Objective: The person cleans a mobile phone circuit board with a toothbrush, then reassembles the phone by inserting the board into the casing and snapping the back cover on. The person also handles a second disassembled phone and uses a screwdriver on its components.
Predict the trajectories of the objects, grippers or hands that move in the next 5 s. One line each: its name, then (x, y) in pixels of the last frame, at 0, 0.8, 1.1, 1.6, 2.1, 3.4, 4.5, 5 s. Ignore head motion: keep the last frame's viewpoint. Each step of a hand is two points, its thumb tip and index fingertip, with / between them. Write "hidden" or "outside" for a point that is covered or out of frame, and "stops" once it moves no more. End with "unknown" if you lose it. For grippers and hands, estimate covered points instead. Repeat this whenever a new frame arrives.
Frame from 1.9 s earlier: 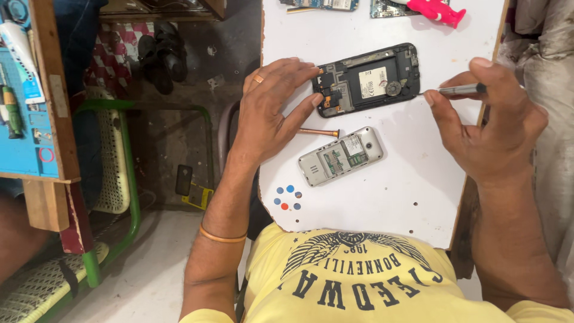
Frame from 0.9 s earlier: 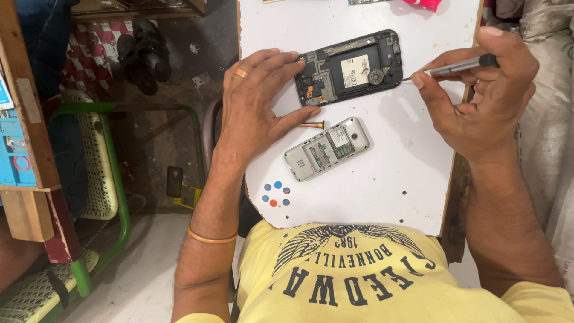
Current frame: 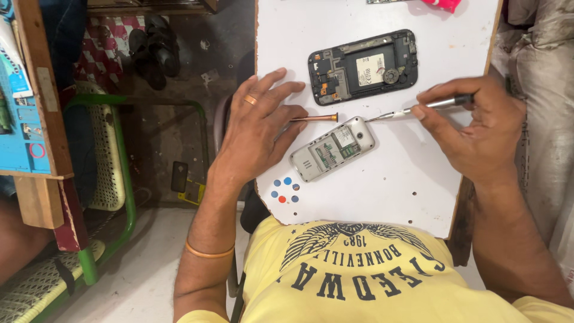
silver screwdriver with black cap: (422, 109) (373, 148) stops
copper screwdriver: (310, 118) (427, 143) (477, 83) (478, 63) hidden outside (419, 141) (421, 142)
left hand: (303, 126)/(302, 115) (383, 158)/(383, 137) (341, 109)/(335, 68) (340, 115)/(330, 68) (342, 117)/(332, 75) (342, 113)/(330, 72) (359, 167)/(357, 145) (358, 163)/(355, 147)
right hand: (422, 108)/(445, 96) (424, 146)/(434, 136) (465, 87)/(481, 75) (472, 62)/(490, 56) outside (468, 0)/outside (429, 141)/(442, 127) (429, 140)/(444, 128)

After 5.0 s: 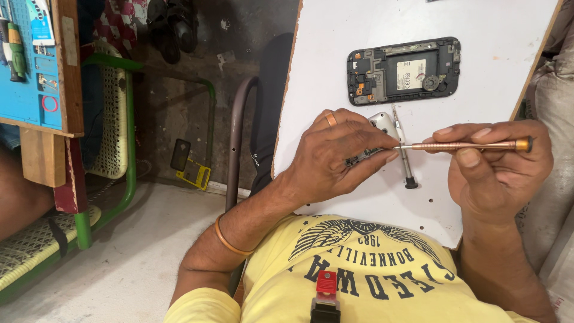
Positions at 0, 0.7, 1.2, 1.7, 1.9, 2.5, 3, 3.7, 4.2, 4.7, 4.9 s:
silver screwdriver with black cap: (404, 150) (407, 145) (447, 97) stops
copper screwdriver: (465, 146) (423, 193) (459, 154) (463, 160) (458, 161) (432, 218) (416, 207) (418, 200) stops
left hand: (392, 161)/(392, 145) (356, 138)/(348, 132) (336, 139)/(327, 136) (302, 144)/(310, 152) (270, 131)/(284, 141) (346, 174)/(359, 185) (344, 167)/(357, 184) (349, 168)/(361, 184) (347, 165)/(361, 181) stops
right hand: (466, 148)/(481, 138) (435, 192)/(432, 179) (467, 158)/(470, 155) (461, 162)/(474, 159) (456, 163)/(469, 163) (419, 220)/(429, 203) (406, 205)/(424, 198) (411, 200)/(432, 192) (410, 200)/(431, 190) (410, 197)/(429, 189) (409, 196)/(428, 186)

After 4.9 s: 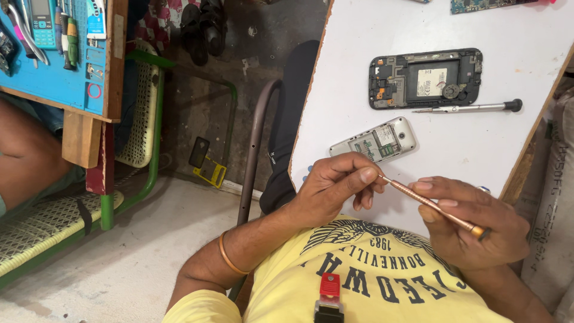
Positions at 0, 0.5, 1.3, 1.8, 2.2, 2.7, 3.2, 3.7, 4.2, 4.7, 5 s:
small silver phone: (372, 144) (372, 144) (379, 155) (377, 156) (377, 156) (377, 156) (379, 155) (381, 153) stops
copper screwdriver: (432, 205) (441, 197) (428, 136) (407, 129) (403, 137) (399, 138) (415, 137) (471, 162) (455, 166) stops
left hand: (367, 172)/(379, 183) (366, 166)/(388, 175) (363, 180)/(365, 127) (363, 181)/(367, 128) (362, 180)/(366, 127) (362, 179)/(366, 128) (362, 180)/(366, 128) (363, 182)/(362, 131) (391, 195)/(390, 173) (392, 188)/(391, 177) (383, 181)/(386, 165)
right hand: (424, 203)/(444, 195) (438, 198)/(457, 188) (426, 139)/(455, 115) (405, 129)/(426, 114) (398, 136)/(419, 120) (391, 140)/(409, 122) (399, 140)/(412, 115) (471, 156)/(497, 136) (457, 163)/(480, 142) (451, 167)/(475, 144) (457, 165)/(483, 144)

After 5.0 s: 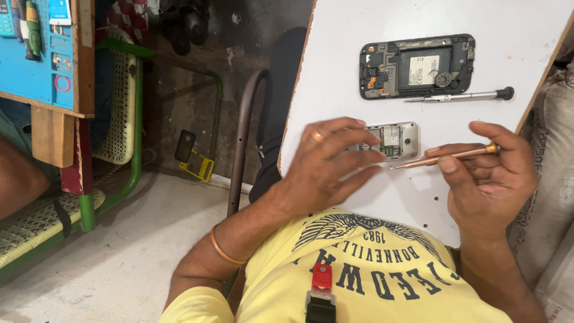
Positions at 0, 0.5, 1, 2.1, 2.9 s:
small silver phone: (378, 143) (362, 151) (373, 149) (382, 141) (382, 141)
copper screwdriver: (447, 158) (463, 154) (469, 157) (449, 148) (456, 166)
left hand: (376, 173)/(378, 157) (332, 137)/(368, 116) (370, 177)/(379, 108) (389, 171)/(392, 157) (385, 170)/(382, 158)
right hand: (449, 156)/(474, 134) (467, 149)/(495, 132) (471, 153)/(505, 132) (451, 146)/(479, 122) (455, 168)/(511, 141)

